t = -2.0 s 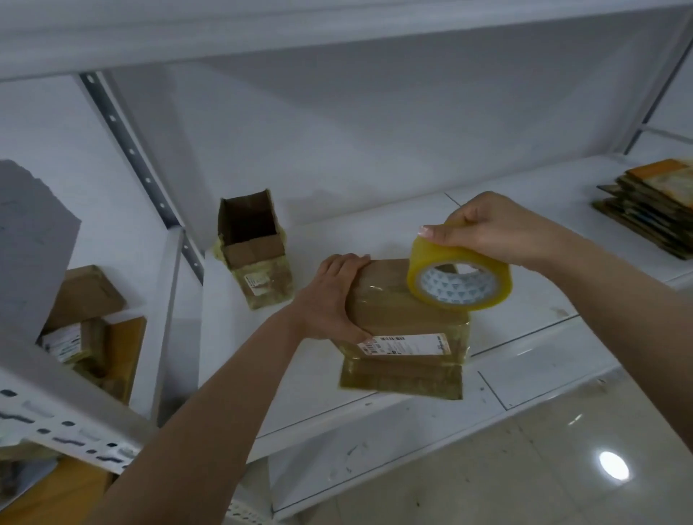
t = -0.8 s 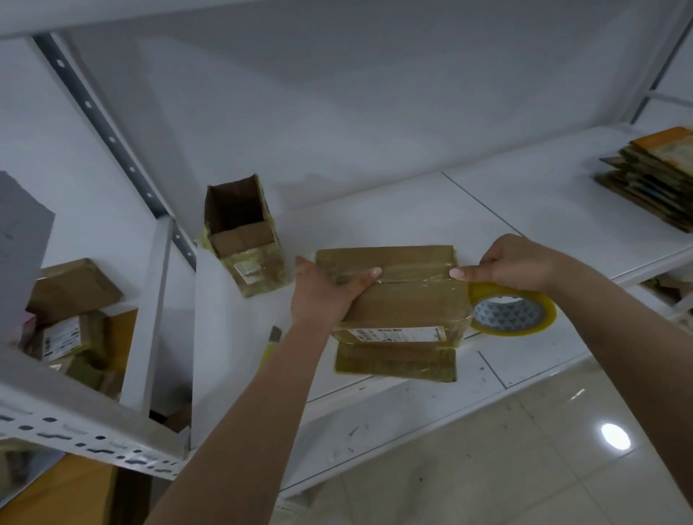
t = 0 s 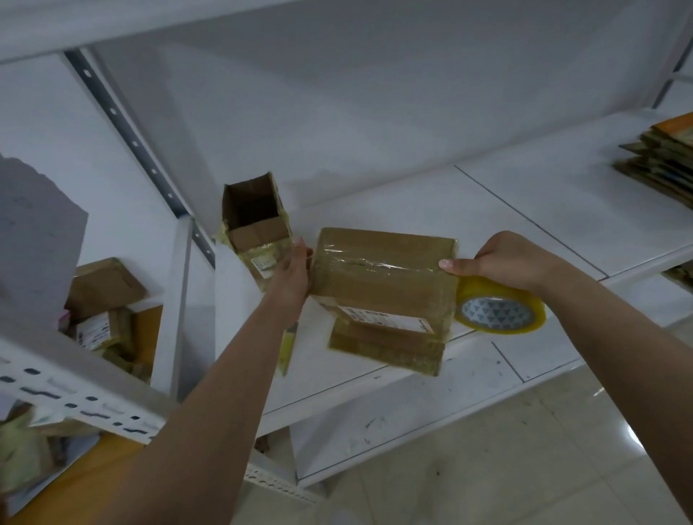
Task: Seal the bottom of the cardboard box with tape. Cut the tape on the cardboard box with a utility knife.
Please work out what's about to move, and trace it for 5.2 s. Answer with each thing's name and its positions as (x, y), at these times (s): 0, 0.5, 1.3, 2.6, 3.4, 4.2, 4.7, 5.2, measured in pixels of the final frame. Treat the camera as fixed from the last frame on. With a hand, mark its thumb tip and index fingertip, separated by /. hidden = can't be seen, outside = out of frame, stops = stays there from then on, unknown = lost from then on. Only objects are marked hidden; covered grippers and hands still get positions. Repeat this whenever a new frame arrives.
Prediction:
brown cardboard box with shipping label and handwriting: (384, 290) (382, 289) (375, 274) (388, 275) (416, 274) (393, 273) stops
yellowish packing tape roll: (499, 307) (497, 305) (494, 301) (543, 341) (517, 313) (465, 284) (482, 294) (478, 309)
yellow utility knife: (287, 349) (285, 332) (439, 230) (491, 254) (422, 281) (355, 225) (277, 292) (305, 301)
left hand: (299, 233)/(323, 253) (279, 331)/(280, 336) (431, 229)/(436, 254) (481, 254)/(454, 246) (398, 292)/(430, 261) (394, 224)/(382, 250) (314, 280)/(317, 303) (338, 295)/(342, 317)
right hand: (436, 263)/(472, 282) (438, 261)/(470, 279) (482, 278)/(477, 277) (511, 281)/(500, 291) (486, 253)/(475, 264) (441, 224)/(435, 230) (414, 246)/(440, 257) (425, 268)/(445, 275)

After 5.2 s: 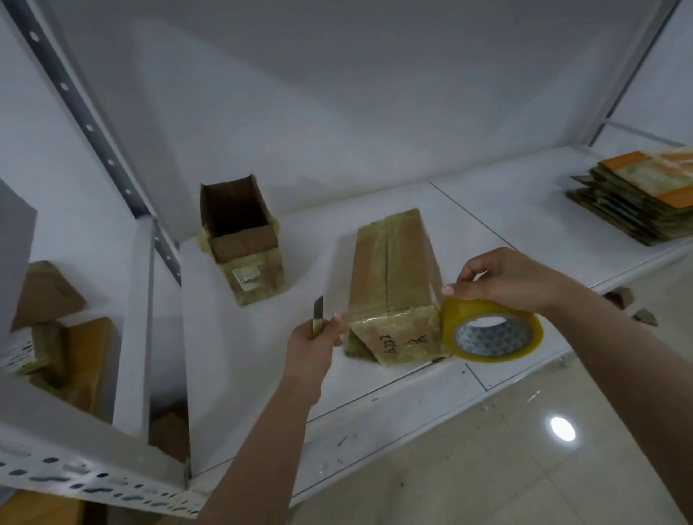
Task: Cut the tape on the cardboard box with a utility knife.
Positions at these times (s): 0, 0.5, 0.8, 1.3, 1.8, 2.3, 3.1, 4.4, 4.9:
brown cardboard box with shipping label and handwriting: (394, 290) (394, 290) (394, 290) (427, 284) (444, 289) (441, 286) (425, 288) (407, 301) (380, 302)
yellowish packing tape roll: (492, 330) (505, 339) (510, 343) (509, 355) (548, 373) (560, 388) (545, 385) (569, 345) (546, 340)
yellow utility knife: (317, 322) (365, 362) (327, 290) (468, 277) (495, 307) (504, 323) (480, 285) (437, 304) (417, 261)
left hand: (337, 311)/(341, 336) (370, 322)/(376, 354) (342, 281)/(349, 305) (470, 272)/(467, 306) (497, 300)/(476, 326) (503, 315)/(480, 330) (481, 325)/(465, 303) (439, 331)/(461, 284) (463, 244)/(448, 268)
right hand: (437, 287)/(455, 294) (452, 299)/(468, 304) (459, 300)/(473, 308) (496, 318)/(487, 320) (515, 328)/(498, 326) (523, 324)/(517, 337) (520, 326)/(513, 340) (550, 277)/(533, 286) (504, 274)/(489, 283)

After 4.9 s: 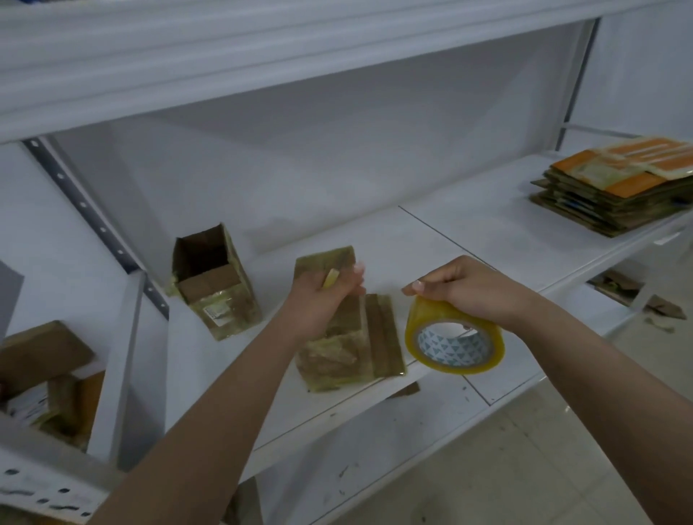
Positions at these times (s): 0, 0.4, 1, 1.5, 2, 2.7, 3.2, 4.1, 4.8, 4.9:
yellowish packing tape roll: (454, 337) (421, 342) (408, 337) (392, 336) (375, 349) (387, 343) (426, 359) (467, 362) (456, 326) (448, 319)
yellow utility knife: (330, 279) (337, 272) (229, 338) (243, 339) (273, 358) (349, 292) (364, 300) (374, 298) (383, 281) (381, 279)
left hand: (362, 260)/(365, 282) (370, 280)/(353, 297) (262, 327)/(252, 351) (270, 332)/(265, 357) (288, 343)/(295, 378) (352, 290)/(348, 324) (366, 299)/(353, 327) (375, 295)/(361, 323) (420, 289)/(401, 300) (411, 294)/(405, 302)
right hand: (410, 281)/(401, 291) (396, 288)/(390, 279) (378, 300)/(397, 310) (376, 316)/(393, 321) (367, 330)/(385, 338) (384, 334)/(382, 337) (390, 328)/(391, 338) (416, 324)/(411, 326) (413, 286)/(406, 293) (410, 274)/(405, 292)

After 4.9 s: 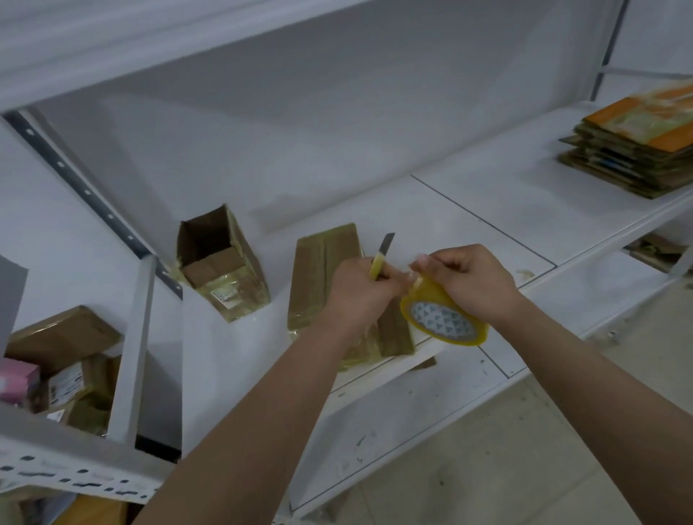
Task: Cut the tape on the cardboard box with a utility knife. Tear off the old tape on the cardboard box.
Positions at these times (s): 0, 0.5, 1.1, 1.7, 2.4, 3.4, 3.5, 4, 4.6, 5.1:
brown cardboard box with shipping label and handwriting: (330, 294) (330, 294) (330, 294) (329, 298) (332, 300) (304, 308) (302, 307) (310, 317) (299, 307) (309, 311)
yellowish packing tape roll: (443, 312) (421, 264) (415, 285) (324, 313) stops
yellow utility knife: (379, 261) (280, 252) (247, 360) (242, 369) stops
left hand: (416, 274)/(409, 284) (306, 247)/(316, 257) (251, 365)/(251, 370) (319, 327)/(320, 292) (315, 327)/(317, 296) (248, 276)/(273, 248) (239, 277)/(278, 246) (284, 279)/(289, 260) (263, 252)/(261, 241) (265, 252)/(268, 244)
right hand: (414, 253)/(410, 272) (429, 240)/(429, 228) (413, 284)/(425, 261) (331, 326)/(338, 291) (350, 322)/(340, 292) (309, 298)/(316, 263) (308, 294)/(315, 260) (300, 288)/(308, 256) (353, 230)/(337, 218) (311, 249)/(315, 235)

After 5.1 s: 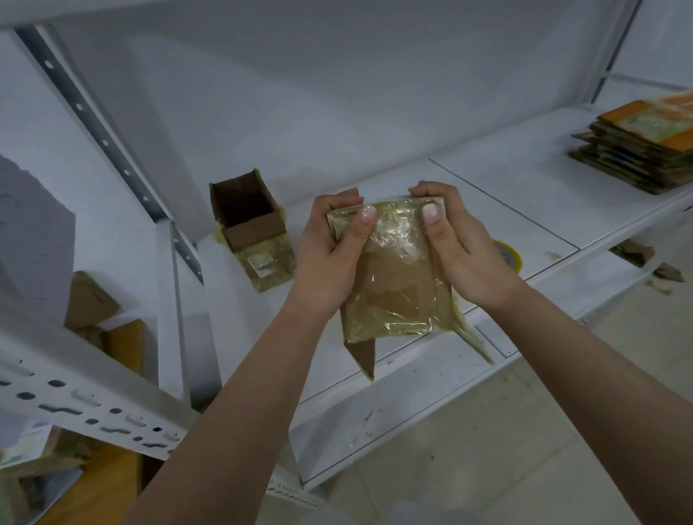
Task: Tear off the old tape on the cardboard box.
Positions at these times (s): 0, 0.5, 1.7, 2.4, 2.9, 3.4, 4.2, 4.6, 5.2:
brown cardboard box with shipping label and handwriting: (394, 271) (393, 267) (387, 282) (378, 285) (388, 260) (398, 270) (399, 270) (401, 272) (393, 269)
left hand: (365, 206)/(358, 201) (379, 220)/(365, 207) (371, 220)/(374, 220) (297, 183)/(308, 180) (360, 252)/(364, 230) (406, 300)/(401, 263) (397, 296)/(397, 272) (382, 301)/(391, 269) (355, 222)/(373, 201)
right hand: (425, 203)/(408, 194) (421, 218)/(408, 204) (385, 243)/(377, 221) (413, 287)/(412, 191) (411, 250)/(410, 228) (422, 293)/(417, 260) (423, 290)/(413, 266) (420, 304)/(419, 262) (410, 250)/(406, 215)

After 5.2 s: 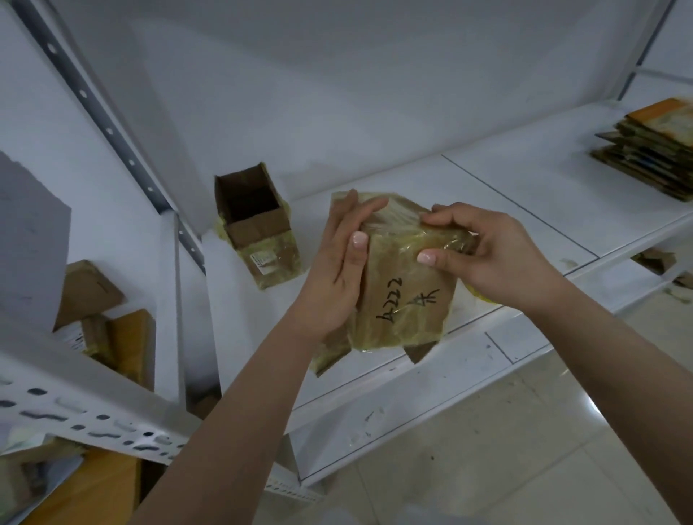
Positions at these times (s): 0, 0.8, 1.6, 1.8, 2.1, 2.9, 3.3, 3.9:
brown cardboard box with shipping label and handwriting: (398, 276) (398, 250) (408, 261) (410, 263) (410, 271) (417, 292) (392, 210) (423, 276)
left hand: (360, 227)/(380, 203) (346, 184)/(356, 174) (362, 195)/(371, 185) (375, 200)/(382, 190) (384, 219)/(387, 208) (390, 232)/(387, 206) (314, 145)/(329, 158) (341, 159)/(364, 180)
right hand: (418, 259)/(415, 220) (481, 166)/(454, 153) (450, 187)/(430, 171) (435, 207)/(429, 182) (415, 223)/(409, 203) (413, 224)/(412, 190) (418, 294)/(449, 196) (469, 212)/(480, 197)

